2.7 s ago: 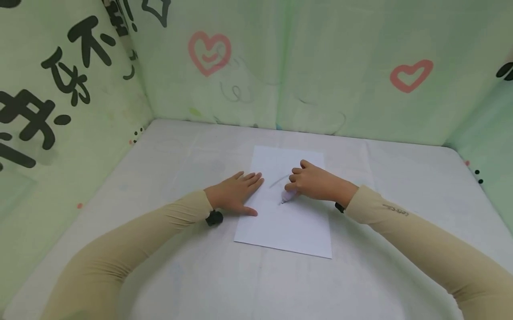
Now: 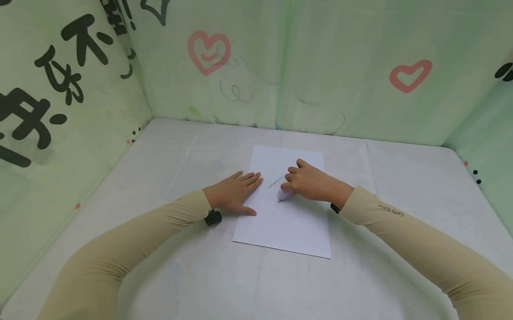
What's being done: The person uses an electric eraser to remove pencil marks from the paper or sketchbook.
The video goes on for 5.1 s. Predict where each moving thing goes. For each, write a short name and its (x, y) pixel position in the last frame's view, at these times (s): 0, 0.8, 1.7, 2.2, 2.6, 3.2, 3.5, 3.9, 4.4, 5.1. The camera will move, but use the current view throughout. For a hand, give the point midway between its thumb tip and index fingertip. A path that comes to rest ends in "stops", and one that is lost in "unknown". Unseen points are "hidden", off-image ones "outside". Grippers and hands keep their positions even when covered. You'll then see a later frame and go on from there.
lavender electric eraser: (285, 194) (285, 194) (288, 193) (302, 166) (311, 161) (311, 161) (310, 163) stops
right hand: (297, 194) (298, 193) (302, 193) (313, 168) (322, 161) (322, 160) (324, 159) (326, 160) (325, 162) (325, 164)

